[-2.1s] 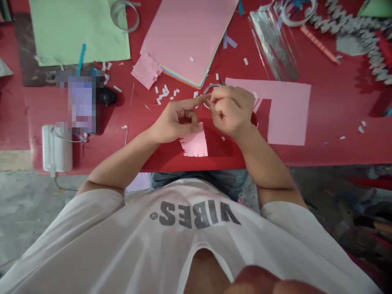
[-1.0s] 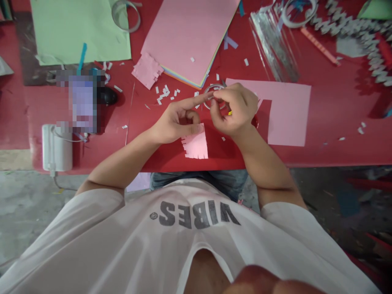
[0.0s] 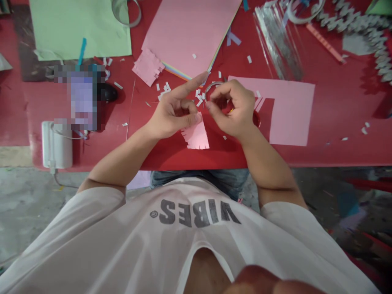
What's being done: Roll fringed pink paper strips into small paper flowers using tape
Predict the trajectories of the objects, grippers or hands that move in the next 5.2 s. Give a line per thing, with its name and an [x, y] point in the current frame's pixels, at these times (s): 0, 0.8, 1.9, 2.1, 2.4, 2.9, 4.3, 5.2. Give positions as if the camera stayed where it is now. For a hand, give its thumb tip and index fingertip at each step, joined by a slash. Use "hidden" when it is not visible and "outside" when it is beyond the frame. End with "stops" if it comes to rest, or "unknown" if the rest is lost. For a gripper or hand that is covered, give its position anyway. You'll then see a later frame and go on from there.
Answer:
fringed pink paper piece: [196, 134] [196, 139] [198, 140] [199, 142] [198, 138] [197, 145] [198, 142] [197, 116]
left hand: [202, 122]/[205, 74] [205, 128]/[214, 88] [207, 131]/[212, 85] [208, 131]/[211, 86] [206, 126]/[209, 85] [206, 134]/[212, 83] [204, 132]/[206, 75] [195, 102]/[194, 100]
right hand: [209, 103]/[213, 101] [221, 92]/[218, 94] [217, 99]/[213, 94] [216, 99]/[210, 93] [213, 99]/[205, 92] [220, 95]/[215, 87] [234, 88]/[228, 86] [214, 107]/[206, 105]

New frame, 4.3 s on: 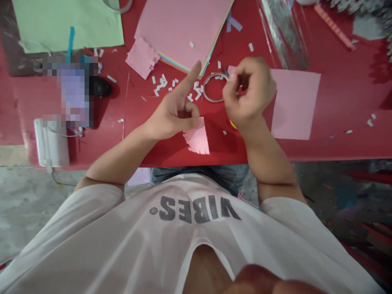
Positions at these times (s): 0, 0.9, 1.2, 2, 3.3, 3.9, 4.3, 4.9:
fringed pink paper piece: [197, 137] [195, 110] [194, 117] [193, 117] [192, 120] [196, 121] stops
left hand: [203, 127]/[204, 64] [193, 95]/[192, 92] [197, 99]/[195, 100] [194, 113]/[192, 102] [199, 117]/[194, 103] [199, 114]/[194, 99] [201, 112]/[196, 101] [203, 107]/[200, 104]
right hand: [234, 78]/[228, 77] [213, 100]/[205, 97] [206, 107]/[201, 103] [203, 111]/[199, 105] [204, 127]/[197, 110] [215, 108]/[206, 101] [203, 104]/[205, 107] [200, 104]/[208, 110]

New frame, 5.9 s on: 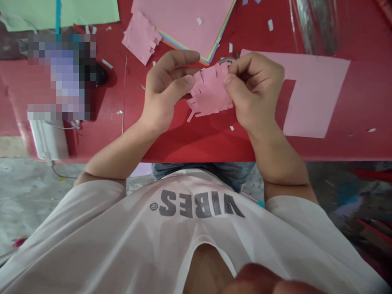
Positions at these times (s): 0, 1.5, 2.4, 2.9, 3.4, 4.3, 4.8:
fringed pink paper piece: [210, 90] [219, 75] [216, 76] [216, 78] [215, 81] [215, 85] [216, 85]
left hand: [191, 79]/[197, 61] [202, 80]/[196, 86] [200, 85]/[198, 95] [201, 89]/[201, 96] [200, 89]/[197, 99] [200, 89]/[195, 100] [203, 83]/[198, 94]
right hand: [224, 75]/[227, 86] [219, 83]/[226, 87] [216, 74]/[237, 93] [221, 70]/[226, 87] [215, 76]/[220, 81] [208, 87]/[218, 95] [207, 86]/[213, 89]

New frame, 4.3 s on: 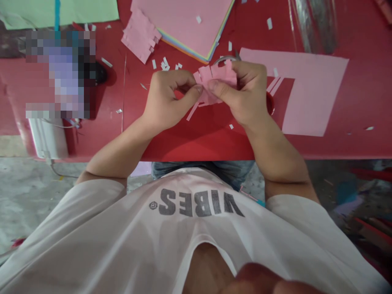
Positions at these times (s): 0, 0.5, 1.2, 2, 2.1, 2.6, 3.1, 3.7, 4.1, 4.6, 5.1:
fringed pink paper piece: [215, 82] [216, 82] [213, 77] [212, 75] [212, 75] [211, 78] [211, 78] [213, 77] [211, 79] [214, 87] [209, 82]
left hand: [199, 87]/[195, 98] [202, 81]/[198, 92] [197, 77]/[196, 90] [199, 73]/[196, 87] [198, 72]/[196, 85] [201, 74]/[194, 83] [194, 64]/[191, 85] [199, 72]/[197, 82] [200, 73]/[193, 88] [206, 88]/[201, 89] [199, 79]/[194, 81]
right hand: [208, 84]/[218, 93] [206, 83]/[212, 87] [228, 60]/[225, 80] [228, 60]/[225, 77] [227, 61]/[225, 77] [222, 65]/[225, 76] [224, 64]/[225, 75] [224, 64]/[226, 75] [226, 64]/[222, 75] [209, 83]/[212, 86] [236, 58]/[226, 67]

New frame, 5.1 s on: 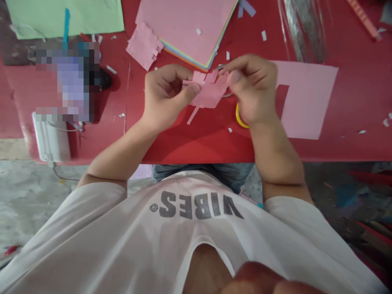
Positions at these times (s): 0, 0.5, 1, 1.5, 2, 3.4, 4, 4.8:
fringed pink paper piece: [209, 89] [215, 113] [220, 117] [220, 116] [217, 112] [213, 101] [204, 106] [216, 123]
thin white tape roll: [224, 82] [222, 79] [227, 51] [241, 53] [243, 52] [224, 72] [224, 74] [223, 77]
left hand: [200, 86]/[195, 88] [206, 112]/[207, 107] [210, 119]/[207, 117] [206, 117]/[202, 117] [206, 112]/[201, 111] [203, 88]/[195, 102] [194, 90]/[185, 101] [208, 121]/[200, 121]
right hand: [234, 69]/[225, 75] [219, 93]/[219, 94] [223, 82]/[225, 80] [214, 96]/[219, 93] [223, 88]/[223, 93] [215, 101]/[225, 106] [218, 81]/[220, 82] [225, 87]/[235, 93]

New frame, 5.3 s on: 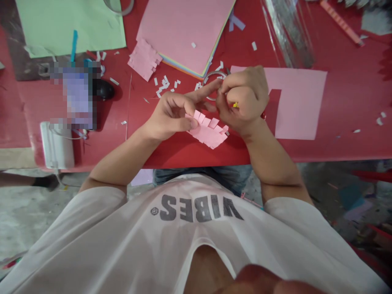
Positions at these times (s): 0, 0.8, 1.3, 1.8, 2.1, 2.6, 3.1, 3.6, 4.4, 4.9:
fringed pink paper piece: [208, 131] [194, 118] [194, 117] [199, 122] [212, 128] [212, 125] [207, 124] [212, 131] [208, 113] [202, 105]
left hand: [201, 127]/[189, 126] [184, 108]/[180, 112] [185, 106]/[182, 109] [191, 114]/[183, 117] [204, 128]/[198, 126] [205, 126]/[200, 125] [201, 123]/[188, 123] [207, 131]/[197, 129] [204, 112]/[193, 113] [200, 98]/[199, 101]
right hand: [222, 95]/[225, 104] [222, 90]/[222, 76] [223, 87]/[218, 87] [222, 89]/[222, 91] [221, 84]/[218, 89] [221, 90]/[213, 83] [225, 80]/[226, 68] [221, 85]/[219, 88] [233, 74]/[229, 76] [215, 106]/[211, 88]

